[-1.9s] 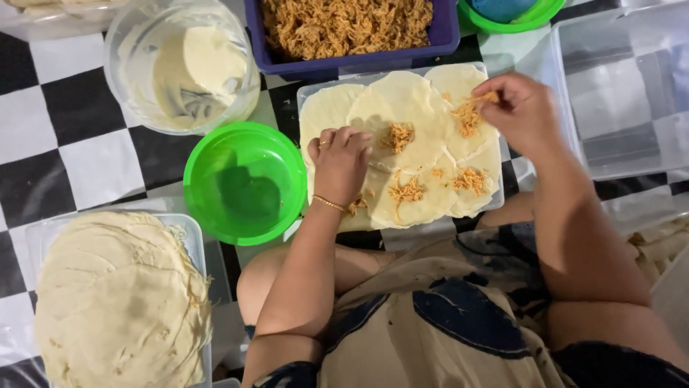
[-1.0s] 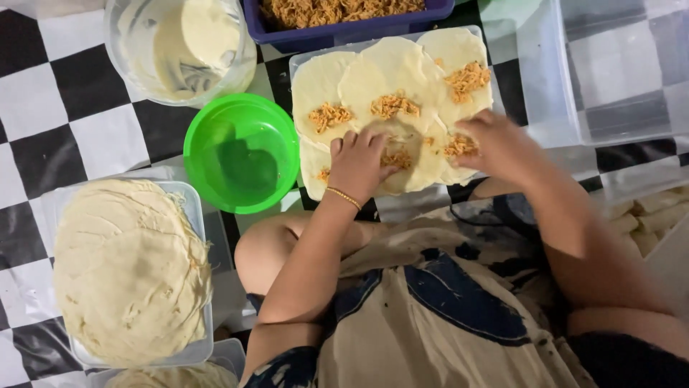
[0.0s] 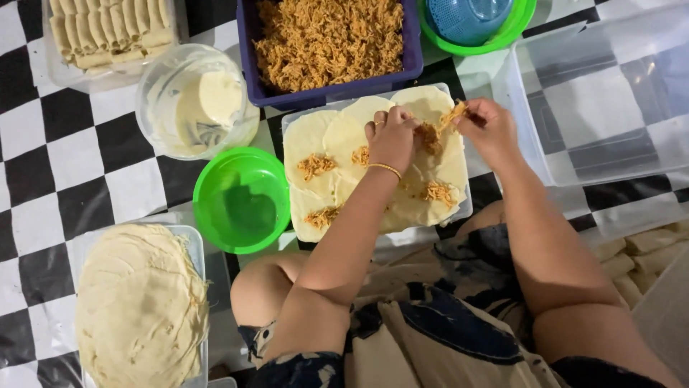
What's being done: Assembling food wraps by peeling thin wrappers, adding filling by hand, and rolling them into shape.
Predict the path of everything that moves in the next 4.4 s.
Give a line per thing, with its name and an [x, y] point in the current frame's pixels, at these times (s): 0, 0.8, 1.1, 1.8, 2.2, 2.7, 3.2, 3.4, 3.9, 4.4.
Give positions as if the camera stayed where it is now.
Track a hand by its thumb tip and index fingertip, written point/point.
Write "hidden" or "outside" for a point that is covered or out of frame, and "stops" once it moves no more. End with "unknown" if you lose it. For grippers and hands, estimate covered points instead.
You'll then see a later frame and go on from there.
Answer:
left hand: [417, 133]/[418, 129] [386, 194]/[380, 190] [399, 184]/[397, 174] [404, 183]/[399, 171] [350, 198]/[347, 188] [387, 203]/[378, 186] [388, 207]/[387, 194] [375, 219]/[368, 181] [387, 204]/[379, 187] [306, 186]/[300, 181]
right hand: [456, 123]/[460, 112] [419, 185]/[416, 175] [447, 180]/[439, 177] [440, 155]/[435, 142] [446, 176]/[439, 172] [397, 197]/[391, 190] [411, 181]/[410, 176] [400, 176]/[400, 171] [417, 185]/[415, 181] [419, 185]/[417, 183]

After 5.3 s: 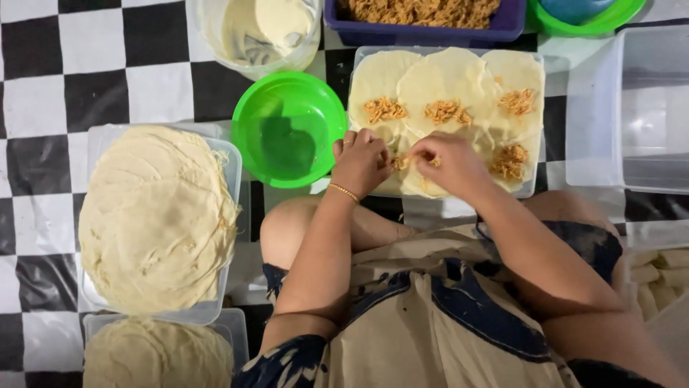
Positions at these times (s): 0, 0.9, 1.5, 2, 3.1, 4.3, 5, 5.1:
left hand: [390, 170]/[383, 162] [422, 113]/[421, 103] [413, 122]/[417, 99] [482, 113]/[484, 98] [493, 105]/[487, 103] [478, 107]/[477, 103] [476, 118]/[482, 112] [472, 116]/[478, 107]
right hand: [419, 160]/[415, 155] [453, 121]/[450, 106] [521, 104]/[518, 78] [502, 117]/[505, 102] [527, 110]/[534, 97] [513, 123]/[510, 105] [511, 103]/[499, 103] [513, 104]/[507, 103]

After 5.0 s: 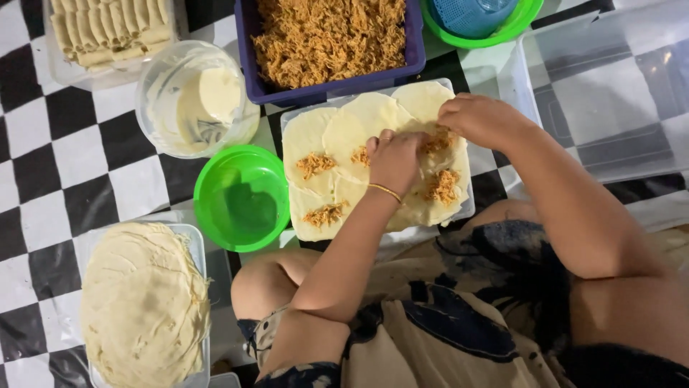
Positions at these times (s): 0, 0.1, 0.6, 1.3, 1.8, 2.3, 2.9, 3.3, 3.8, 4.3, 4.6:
left hand: [417, 147]/[424, 139] [411, 146]/[417, 136] [440, 186]/[433, 166] [353, 172]/[348, 163] [362, 162]/[358, 159] [366, 162]/[365, 159] [374, 166]/[369, 163] [373, 162]/[371, 163] [371, 165]/[368, 164] [366, 163]/[364, 161] [362, 160]/[361, 155]
right hand: [452, 125]/[442, 126] [455, 125]/[450, 125] [457, 172]/[454, 172] [466, 151]/[454, 143] [440, 166]/[424, 167] [411, 145]/[404, 144] [399, 169]/[403, 166] [391, 167]/[395, 168] [393, 168]/[394, 164] [388, 164]/[387, 158] [386, 160]/[382, 152]

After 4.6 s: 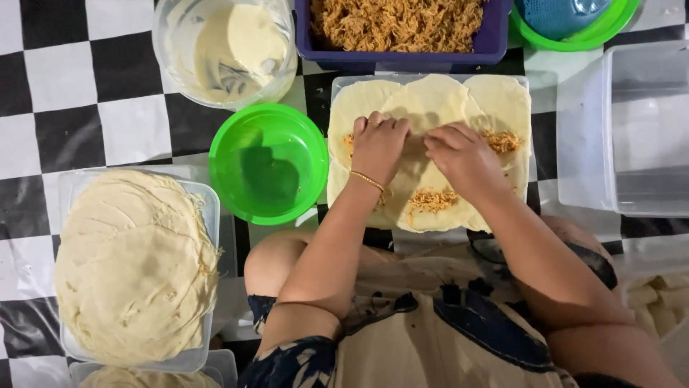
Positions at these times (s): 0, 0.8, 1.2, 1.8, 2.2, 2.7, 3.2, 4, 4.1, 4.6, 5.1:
thin pale round wrapper: [425, 116] [435, 116] [444, 119] [436, 118] [437, 118] [437, 119] [438, 118] [431, 115] [432, 115] [429, 113] [426, 116]
left hand: [395, 148]/[395, 142] [411, 144]/[414, 143] [426, 172]/[429, 144] [428, 164]/[422, 128] [422, 151]/[416, 125] [413, 152]/[419, 142] [424, 156]/[424, 139] [443, 180]/[441, 143] [443, 180]/[441, 143] [417, 156]/[416, 136] [405, 135]/[410, 127]
right hand: [422, 151]/[420, 142] [465, 152]/[459, 135] [472, 139]/[472, 141] [439, 145]/[440, 132] [451, 155]/[445, 157] [443, 146]/[444, 142] [451, 143]/[449, 141] [450, 104]/[452, 97] [446, 105]/[452, 99] [430, 157]/[428, 133] [432, 148]/[434, 123]

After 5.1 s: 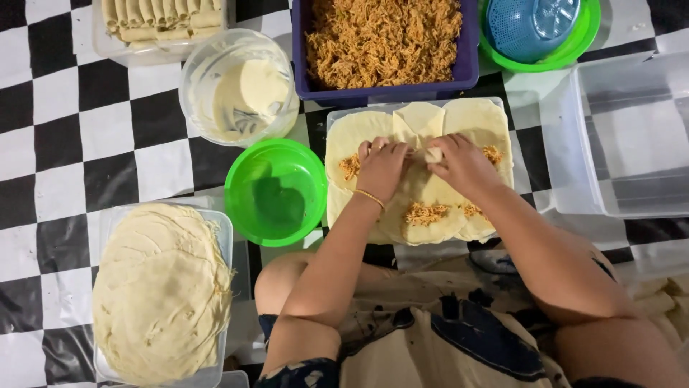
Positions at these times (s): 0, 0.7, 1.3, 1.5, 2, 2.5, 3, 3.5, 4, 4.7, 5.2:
thin pale round wrapper: [420, 138] [420, 138] [421, 142] [423, 139] [418, 139] [421, 139] [421, 138] [421, 116] [419, 104] [440, 133] [498, 172]
left hand: [405, 157]/[410, 149] [404, 172]/[402, 159] [404, 118]/[394, 119] [407, 122]/[396, 120] [413, 174]/[410, 168] [410, 158]/[408, 153] [410, 147]/[403, 139] [412, 127]/[411, 122] [411, 104]/[404, 98] [406, 111]/[444, 114] [419, 166]/[469, 148]
right hand: [432, 168]/[433, 145] [428, 182]/[424, 152] [431, 150]/[434, 146] [436, 147]/[432, 147] [420, 142]/[427, 138] [435, 170]/[432, 149] [433, 152]/[430, 140] [430, 135]/[429, 124] [437, 105]/[438, 101] [443, 118]/[444, 89] [479, 181]/[488, 138]

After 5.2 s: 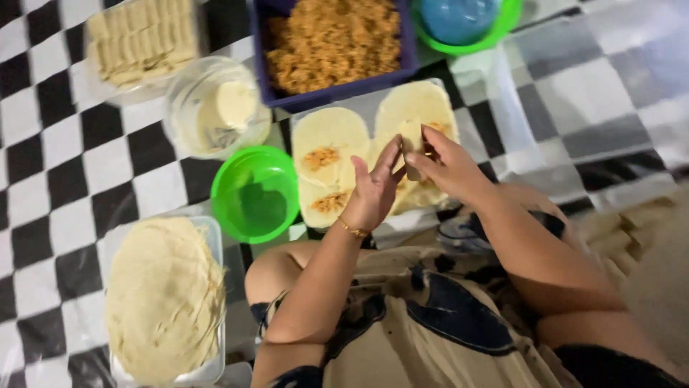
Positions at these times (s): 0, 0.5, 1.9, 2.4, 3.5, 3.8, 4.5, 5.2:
thin pale round wrapper: [412, 149] [552, 122] [489, 165] stops
thin pale round wrapper: [411, 194] [411, 194] [377, 180] [374, 181] [371, 174] [386, 178] [378, 176] [378, 173]
left hand: [351, 155]/[399, 135] [364, 206]/[366, 190] [372, 212]/[364, 202] [352, 213]/[349, 206] [352, 198]/[356, 200] [371, 201]/[373, 196] [382, 208]/[369, 180] [381, 199]/[373, 180]
right hand: [411, 162]/[416, 124] [544, 118]/[548, 105] [407, 186]/[407, 185] [407, 181]/[406, 177] [390, 197]/[375, 187] [424, 192]/[423, 186] [393, 195]/[389, 193] [394, 193]/[385, 180]

